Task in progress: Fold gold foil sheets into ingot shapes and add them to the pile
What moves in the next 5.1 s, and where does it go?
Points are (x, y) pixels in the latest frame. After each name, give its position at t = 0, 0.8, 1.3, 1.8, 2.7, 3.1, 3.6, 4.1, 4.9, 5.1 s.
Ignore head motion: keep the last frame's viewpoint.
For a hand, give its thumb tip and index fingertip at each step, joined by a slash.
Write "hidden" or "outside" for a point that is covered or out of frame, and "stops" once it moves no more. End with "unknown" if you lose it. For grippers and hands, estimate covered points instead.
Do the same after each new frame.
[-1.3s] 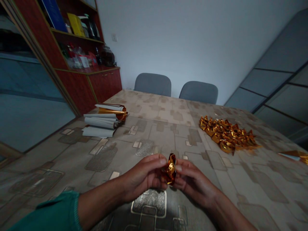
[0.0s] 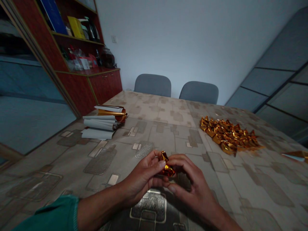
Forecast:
gold foil ingot: (167, 167) (171, 165) (174, 166) (172, 166) (174, 170) (174, 170) (171, 168) (172, 169) (171, 175) (171, 172)
left hand: (168, 161)/(165, 159) (170, 165)/(168, 160) (170, 170)/(169, 163) (170, 168)/(171, 163) (174, 176)/(174, 167) (174, 177)/(175, 169) (171, 170)/(174, 163) (169, 168)/(175, 160) (170, 173)/(166, 168) (170, 170)/(166, 170)
right hand: (167, 182)/(165, 168) (170, 177)/(169, 177) (174, 171)/(180, 177) (172, 172)/(175, 178) (172, 171)/(179, 181) (171, 173)/(178, 184) (174, 174)/(173, 182) (173, 180)/(169, 171) (175, 172)/(175, 172) (176, 169)/(175, 173)

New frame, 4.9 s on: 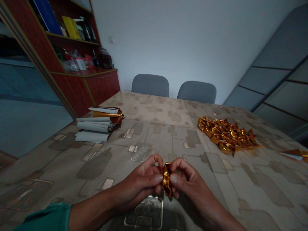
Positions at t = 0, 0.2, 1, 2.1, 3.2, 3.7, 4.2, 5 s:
gold foil ingot: (167, 179) (167, 176) (167, 181) (164, 188) (163, 186) (163, 186) (162, 187) (167, 185)
left hand: (165, 177)/(162, 171) (165, 174)/(162, 174) (165, 178)/(163, 176) (169, 187)/(163, 181) (168, 181)/(163, 178) (168, 176)/(162, 176) (170, 181)/(162, 178) (166, 181)/(164, 175)
right hand: (171, 176)/(172, 175) (172, 173)/(171, 177) (170, 177)/(170, 183) (167, 179)/(169, 189) (167, 178)/(171, 186) (166, 178)/(170, 187) (166, 180)/(173, 188) (170, 181)/(171, 185)

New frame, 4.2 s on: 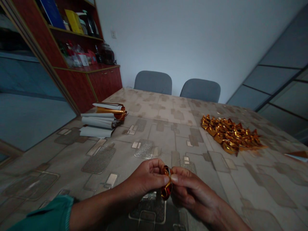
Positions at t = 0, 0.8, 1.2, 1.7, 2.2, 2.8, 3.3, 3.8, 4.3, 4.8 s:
gold foil ingot: (167, 183) (171, 182) (171, 180) (172, 181) (171, 178) (168, 187) (171, 177) (170, 168) (173, 164) (175, 180)
left hand: (174, 178)/(166, 175) (171, 178)/(168, 172) (172, 176)/(168, 174) (170, 181)/(169, 173) (171, 173)/(172, 168) (175, 187)/(173, 176) (170, 168)/(171, 166) (169, 167)/(164, 160) (170, 172)/(166, 163) (173, 177)/(171, 169)
right hand: (170, 177)/(177, 185) (174, 178)/(175, 182) (174, 176)/(178, 183) (175, 176)/(185, 191) (173, 173)/(174, 181) (171, 180)/(173, 189) (174, 169)/(174, 179) (178, 163)/(174, 170) (180, 165)/(174, 156) (178, 170)/(168, 162)

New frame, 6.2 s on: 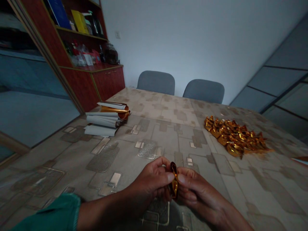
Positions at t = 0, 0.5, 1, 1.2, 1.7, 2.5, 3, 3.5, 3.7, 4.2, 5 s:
gold foil ingot: (174, 180) (179, 175) (177, 175) (177, 176) (177, 175) (180, 184) (179, 184) (180, 184) (179, 184) (179, 182) (175, 173)
left hand: (178, 174)/(172, 171) (170, 164)/(177, 165) (175, 171)/(177, 166) (174, 173)/(177, 164) (175, 173)/(174, 165) (178, 180)/(178, 171) (177, 181)/(176, 174) (179, 180)/(179, 174) (179, 181)/(180, 175) (179, 180)/(180, 174) (178, 172)/(176, 165)
right hand: (178, 177)/(180, 186) (183, 173)/(180, 180) (180, 171)/(176, 177) (180, 173)/(175, 176) (180, 172)/(180, 169) (175, 173)/(180, 174) (177, 172)/(180, 175) (178, 171)/(178, 173) (175, 172)/(178, 174) (176, 169)/(178, 172) (179, 170)/(178, 173)

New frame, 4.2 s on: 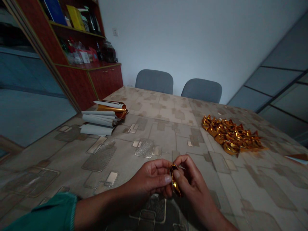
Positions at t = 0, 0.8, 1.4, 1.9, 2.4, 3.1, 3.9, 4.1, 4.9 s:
gold foil ingot: (175, 180) (172, 171) (171, 168) (173, 175) (169, 175) (170, 184) (169, 185) (170, 183) (166, 182)
left hand: (175, 179)/(177, 173) (174, 171)/(173, 163) (175, 174)/(175, 167) (173, 174)/(176, 167) (169, 178)/(175, 172) (168, 186)/(176, 182) (167, 189)/(175, 179) (168, 182)/(175, 174) (172, 190)/(172, 178)
right hand: (173, 167)/(174, 171) (175, 169)/(174, 172) (174, 170)/(175, 176) (178, 163)/(183, 169) (180, 181)/(173, 167) (175, 188)/(174, 192) (174, 192)/(170, 195) (174, 192)/(171, 195) (171, 184)/(173, 184)

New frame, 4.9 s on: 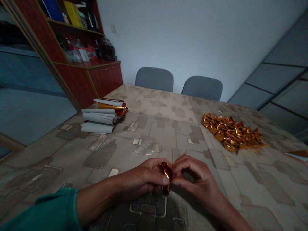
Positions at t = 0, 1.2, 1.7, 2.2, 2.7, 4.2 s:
gold foil ingot: (167, 178) (168, 179) (169, 185) (170, 180) (170, 179) (168, 176)
left hand: (172, 185)/(172, 174) (170, 177)/(171, 167) (171, 181)/(172, 166) (172, 174)/(169, 163) (174, 179)/(170, 166) (174, 176)/(170, 167)
right hand: (170, 180)/(173, 180) (178, 163)/(175, 168) (172, 168)/(173, 179) (175, 166)/(176, 178) (173, 170)/(173, 182) (172, 171)/(171, 180)

